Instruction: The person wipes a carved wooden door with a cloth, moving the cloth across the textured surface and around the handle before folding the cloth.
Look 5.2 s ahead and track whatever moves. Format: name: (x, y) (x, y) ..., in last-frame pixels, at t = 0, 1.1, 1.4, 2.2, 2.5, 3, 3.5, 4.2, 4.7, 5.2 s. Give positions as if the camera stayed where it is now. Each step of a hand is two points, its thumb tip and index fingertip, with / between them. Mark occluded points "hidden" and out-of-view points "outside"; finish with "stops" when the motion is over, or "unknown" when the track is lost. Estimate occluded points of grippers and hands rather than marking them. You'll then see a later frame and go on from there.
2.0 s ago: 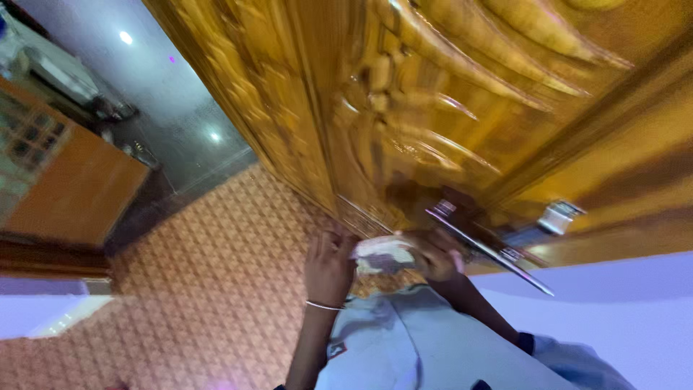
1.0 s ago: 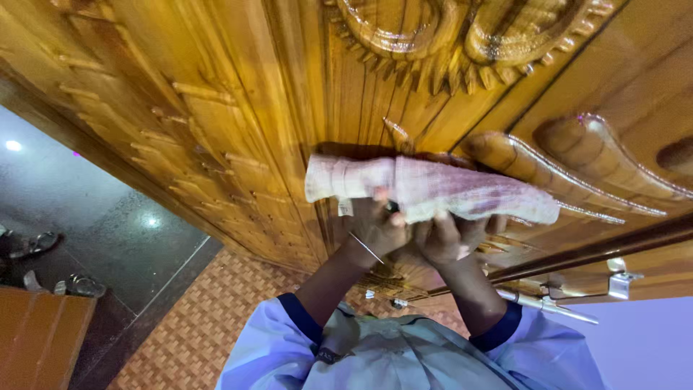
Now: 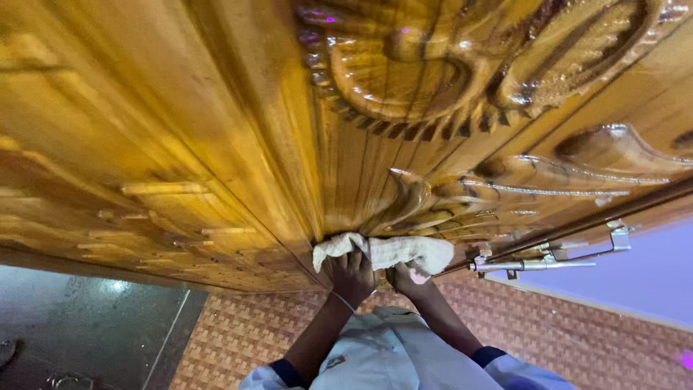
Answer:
pale pinkish-white cloth: (383, 252) (421, 220) (573, 204) (655, 182) (505, 197) outside (534, 202) outside (592, 204) (484, 223)
left hand: (375, 258)/(367, 237) (405, 233)/(396, 227) (553, 231)/(577, 208) (595, 231)/(636, 202) (470, 229)/(478, 205) (650, 218)/(686, 180) (531, 219)/(527, 201) outside (586, 241)/(584, 216) (487, 254)/(491, 234)
right hand: (388, 256)/(384, 245) (437, 236)/(438, 227) (532, 202)/(555, 189) (573, 202)/(638, 199) (500, 207)/(548, 193) (636, 188)/outside (520, 222)/(550, 190) outside (578, 232)/(617, 207) (473, 238)/(475, 217)

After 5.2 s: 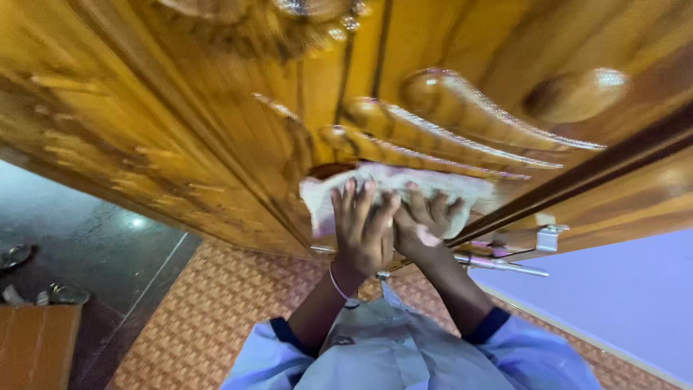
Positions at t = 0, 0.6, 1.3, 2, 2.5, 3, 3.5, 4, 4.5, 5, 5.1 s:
pale pinkish-white cloth: (395, 192) (397, 218) (321, 224) (311, 198) (280, 84) (273, 133) outside outside outside (301, 162) (313, 190)
left hand: (383, 220)/(388, 199) (385, 242)/(403, 227) (320, 237)/(323, 221) (308, 213)/(309, 196) (272, 131)/(262, 81) (296, 170)/(252, 120) (240, 25)/outside (211, 70)/outside outside (304, 195)/(294, 163) (316, 214)/(310, 185)
right hand: (390, 209)/(393, 187) (403, 237)/(419, 217) (323, 233)/(324, 218) (303, 212)/(309, 194) (287, 120)/(305, 64) (260, 156)/(234, 102) outside outside outside (303, 185)/(303, 158) (317, 203)/(317, 185)

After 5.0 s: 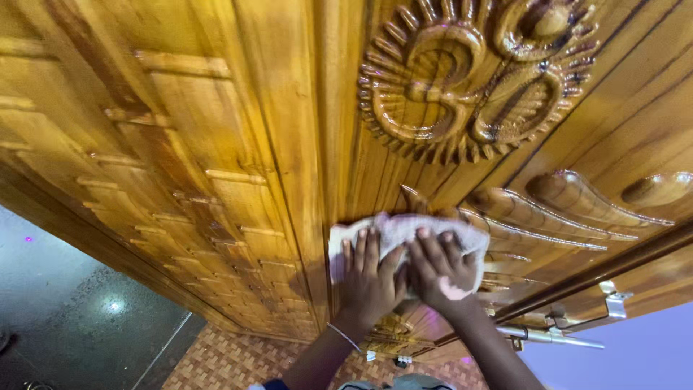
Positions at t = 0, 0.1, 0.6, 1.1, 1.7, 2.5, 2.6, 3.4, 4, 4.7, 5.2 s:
pale pinkish-white cloth: (405, 241) (403, 265) (499, 231) (437, 233) (558, 233) (660, 162) (581, 182) (422, 243) (480, 260) (417, 256) (403, 264)
left hand: (404, 270)/(400, 242) (405, 288)/(401, 261) (488, 262)/(499, 240) (447, 262)/(435, 244) (561, 263)/(585, 239) (639, 224)/(675, 184) (571, 224)/(591, 189) (431, 259)/(420, 237) (472, 280)/(478, 267) (422, 277)/(416, 263) (402, 278)/(396, 265)
right hand: (407, 261)/(411, 238) (406, 277)/(410, 261) (512, 252)/(541, 231) (453, 260)/(462, 238) (578, 254)/(614, 240) (645, 218)/outside (583, 224)/(630, 192) (440, 260)/(440, 237) (492, 276)/(497, 264) (425, 278)/(428, 260) (410, 283)/(409, 265)

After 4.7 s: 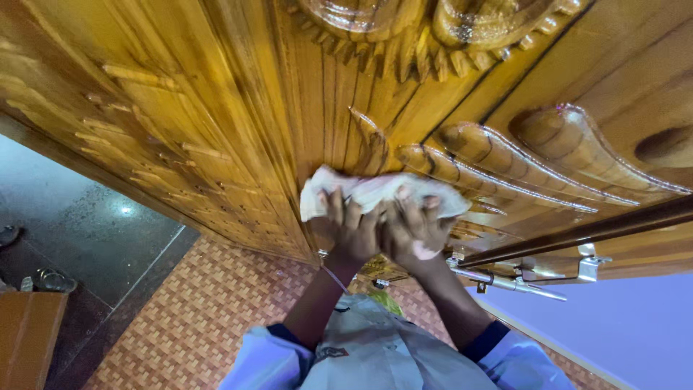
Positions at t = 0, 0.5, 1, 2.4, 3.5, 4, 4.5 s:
pale pinkish-white cloth: (381, 195) (365, 202) (373, 191) (401, 206) (430, 229) (474, 248) (584, 210)
left hand: (385, 218)/(381, 202) (364, 216)/(360, 201) (375, 210)/(374, 195) (400, 225)/(399, 204) (424, 241)/(431, 231) (472, 257)/(481, 247) (557, 240)/(581, 220)
right hand: (385, 220)/(390, 201) (368, 224)/(368, 205) (376, 208)/(380, 190) (409, 223)/(421, 207) (430, 237)/(446, 222) (474, 254)/(489, 240) (580, 217)/(620, 198)

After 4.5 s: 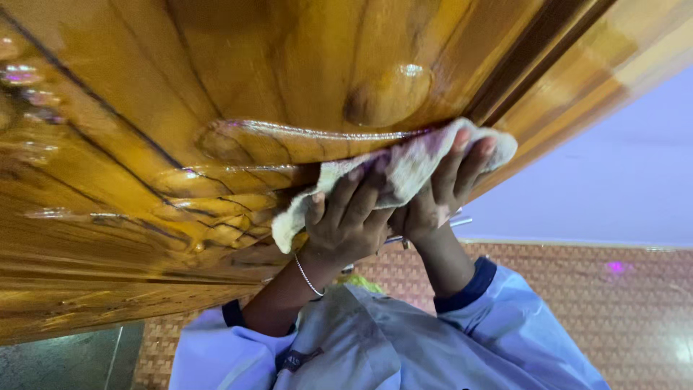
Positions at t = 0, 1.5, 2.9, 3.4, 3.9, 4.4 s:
pale pinkish-white cloth: (395, 173) (224, 266) (240, 279) (262, 256) (320, 242) (340, 227)
left hand: (389, 211)/(396, 184) (235, 270)/(224, 258) (236, 296)/(247, 281) (249, 277)/(256, 266) (315, 268)/(329, 253) (345, 252)/(345, 236)
right hand: (396, 181)/(416, 148) (225, 268)/(216, 262) (217, 284)/(232, 260) (265, 250)/(276, 227) (312, 248)/(328, 228) (343, 239)/(363, 208)

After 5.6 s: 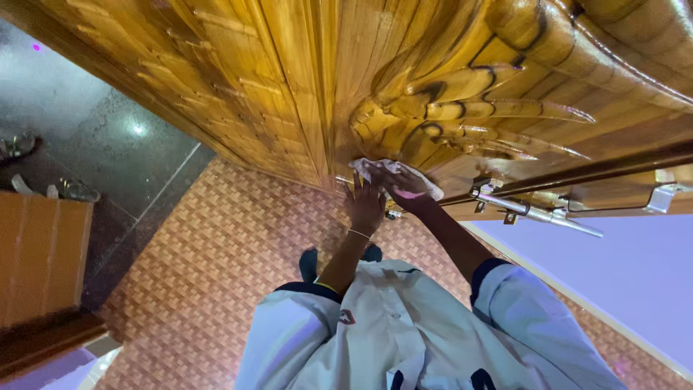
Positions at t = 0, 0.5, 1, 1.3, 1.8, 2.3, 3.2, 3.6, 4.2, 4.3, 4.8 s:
pale pinkish-white cloth: (394, 175) (373, 39) (289, 88) (269, 86) outside (195, 61) (106, 25) outside outside outside outside
left hand: (385, 194)/(376, 179) (368, 71)/(365, 28) (293, 111)/(281, 81) (263, 112)/(261, 84) (153, 29)/outside (197, 85)/(192, 66) (120, 53)/(114, 31) outside outside outside outside
right hand: (380, 181)/(363, 165) (388, 64)/(371, 26) (286, 103)/(271, 77) (277, 105)/(270, 84) (154, 19)/outside (199, 81)/(192, 60) (98, 42)/(89, 24) outside outside outside outside

